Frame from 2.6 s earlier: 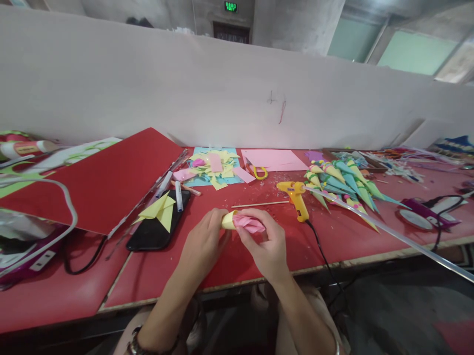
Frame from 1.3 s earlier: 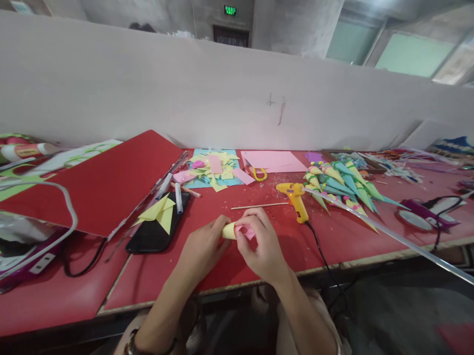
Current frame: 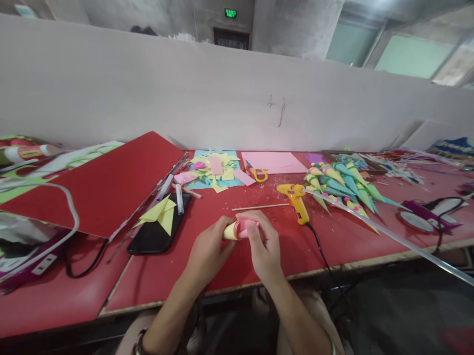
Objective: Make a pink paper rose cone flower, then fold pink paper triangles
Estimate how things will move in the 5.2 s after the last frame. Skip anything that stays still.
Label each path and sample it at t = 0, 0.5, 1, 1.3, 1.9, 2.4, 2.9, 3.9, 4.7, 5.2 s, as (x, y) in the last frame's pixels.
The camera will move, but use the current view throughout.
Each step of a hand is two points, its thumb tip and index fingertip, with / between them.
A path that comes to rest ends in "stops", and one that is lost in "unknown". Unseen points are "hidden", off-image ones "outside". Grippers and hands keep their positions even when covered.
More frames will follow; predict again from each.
yellow paper cone with pink swirl: (238, 231) (237, 224) (240, 224) (236, 227) (236, 228) (234, 222) (232, 219) (236, 217) (233, 219) (228, 224)
left hand: (233, 237)/(235, 233) (246, 240)/(248, 221) (238, 238)/(235, 214) (225, 226)/(230, 220) (227, 229)/(231, 223) (224, 227)/(227, 225) (225, 224)/(229, 218) (223, 228)/(229, 225) (233, 232)/(217, 205) (231, 233)/(221, 202)
right hand: (250, 222)/(238, 221) (229, 238)/(227, 218) (246, 234)/(238, 222) (232, 239)/(228, 226) (233, 237)/(232, 226) (233, 234)/(233, 220) (236, 230)/(233, 215) (238, 229)/(235, 214) (235, 232)/(234, 213) (237, 235)/(231, 218)

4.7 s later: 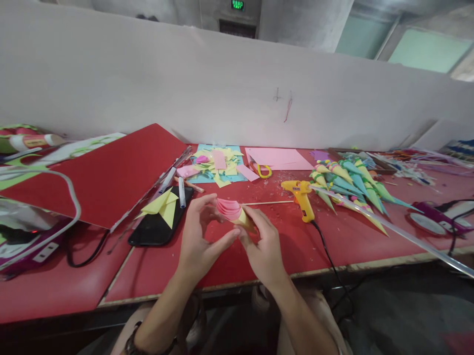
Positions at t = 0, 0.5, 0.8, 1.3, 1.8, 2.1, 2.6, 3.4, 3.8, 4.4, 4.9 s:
yellow paper cone with pink swirl: (236, 213) (230, 218) (241, 228) (219, 230) (230, 235) (231, 229) (223, 231) (221, 234) (220, 236) (222, 245) (222, 241)
left hand: (236, 227)/(219, 198) (233, 227)/(223, 195) (237, 234)/(240, 205) (241, 232)/(231, 201) (246, 240)/(236, 205) (244, 233)/(244, 209) (240, 234)/(238, 213) (230, 233)/(232, 214) (222, 227)/(226, 209) (227, 233)/(229, 223) (225, 232)/(227, 222)
right hand: (237, 226)/(236, 207) (239, 230)/(233, 213) (237, 237)/(226, 221) (243, 241)/(233, 218) (219, 247)/(220, 226) (225, 243)/(231, 214) (236, 242)/(225, 231) (234, 238)/(224, 237) (232, 243)/(219, 235) (235, 249)/(219, 241) (236, 245)/(219, 239)

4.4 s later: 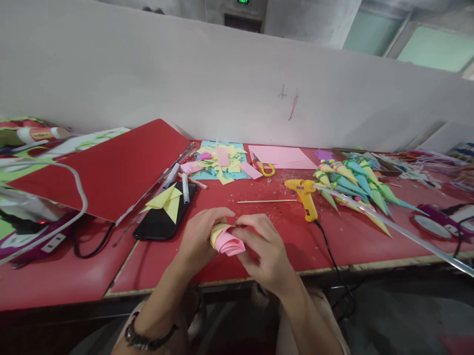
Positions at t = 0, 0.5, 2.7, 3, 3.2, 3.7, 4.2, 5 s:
yellow paper cone with pink swirl: (226, 241) (226, 237) (228, 233) (229, 239) (229, 237) (234, 226) (241, 228) (246, 204)
left hand: (230, 229)/(233, 220) (228, 228)/(231, 219) (239, 232)/(239, 236) (234, 230)/(236, 237) (233, 229)/(235, 236) (238, 231)/(238, 230) (243, 239)/(241, 243) (249, 233)/(241, 246)
right hand: (239, 245)/(224, 237) (240, 241)/(223, 234) (236, 230)/(230, 226) (238, 226)/(230, 228) (238, 226)/(231, 227) (228, 247)/(230, 212) (228, 241)/(229, 219) (240, 216)/(233, 222)

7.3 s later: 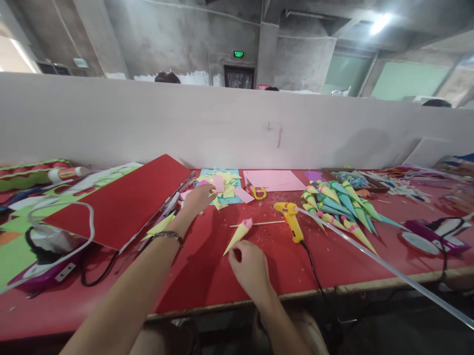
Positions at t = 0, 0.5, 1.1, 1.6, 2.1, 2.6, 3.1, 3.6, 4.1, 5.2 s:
plastic bag of pink clay: (203, 183) (204, 183) (205, 183) (215, 195) (221, 236) (222, 246) (223, 249) (223, 249) (226, 243) (217, 241)
left hand: (218, 194)/(216, 192) (212, 184)/(209, 179) (211, 181)/(207, 175) (211, 200)/(217, 187) (216, 239)/(223, 224) (222, 245)/(226, 234) (219, 246)/(226, 235) (222, 249)/(227, 241) (220, 248)/(223, 243) (223, 245)/(219, 240)
right hand: (235, 251)/(230, 257) (230, 261)/(225, 264) (230, 259)/(225, 264) (239, 233)/(236, 223) (235, 240)/(227, 240) (227, 250)/(224, 239) (224, 256)/(218, 247) (224, 252)/(222, 257) (256, 227)/(250, 228) (243, 232)/(238, 238)

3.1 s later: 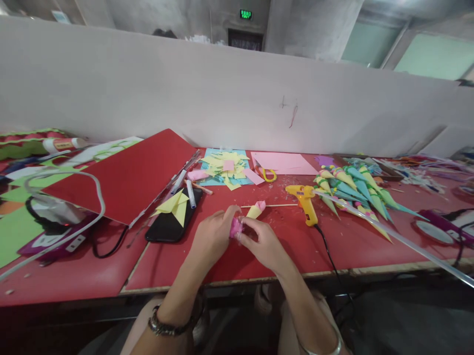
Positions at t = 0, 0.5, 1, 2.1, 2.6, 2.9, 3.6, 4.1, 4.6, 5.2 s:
plastic bag of pink clay: (236, 228) (237, 227) (238, 222) (228, 219) (231, 222) (231, 223) (232, 223) (221, 214) (218, 215) (214, 216)
small pink clay ball: hidden hidden (267, 209) (259, 209) (248, 217) (250, 213) (256, 209) (259, 211) hidden hidden
left hand: (229, 225)/(237, 215) (233, 227)/(238, 220) (230, 226)/(233, 222) (234, 224)/(229, 219) (236, 226)/(232, 216) (234, 227)/(231, 208) (239, 228)/(232, 206) (226, 215)/(217, 199) (207, 200)/(233, 186) (215, 206)/(243, 193)
right hand: (237, 234)/(230, 225) (238, 230)/(236, 235) (271, 207)/(263, 208) (257, 212)/(250, 217) (252, 215)/(247, 213) (250, 215)/(251, 214) (259, 210)/(257, 206) (257, 213)/(253, 206) (198, 265)/(205, 212) (203, 275)/(219, 208)

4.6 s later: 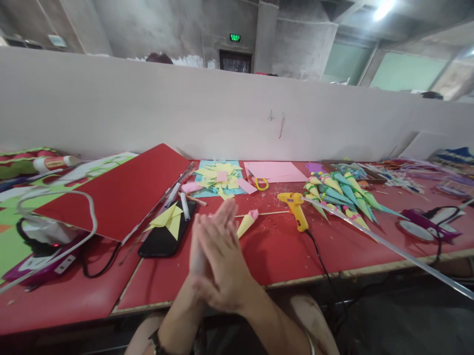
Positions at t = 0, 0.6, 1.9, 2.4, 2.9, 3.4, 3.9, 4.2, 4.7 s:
yellow paper cone with pink swirl: (247, 223) (247, 223) (247, 223) (247, 223) (248, 219) (243, 228) (236, 229) stops
small pink clay ball: hidden hidden (235, 238) (263, 217) (262, 217) (258, 218) (255, 217) (252, 218) (249, 218)
left hand: (201, 213)/(226, 198) (209, 218)/(237, 203) (199, 211)/(229, 199) (245, 231)/(240, 213) (238, 233)/(236, 236) (233, 240)/(233, 238) (231, 237)/(236, 226) (235, 235)/(234, 219) (236, 232)/(235, 225)
right hand: (192, 278)/(199, 225) (197, 288)/(213, 219) (232, 240)/(231, 237) (261, 218)/(259, 214) (260, 218)/(258, 213) (258, 221)/(254, 211) (258, 217)/(254, 210) (256, 220)/(250, 213) (254, 222)/(248, 214)

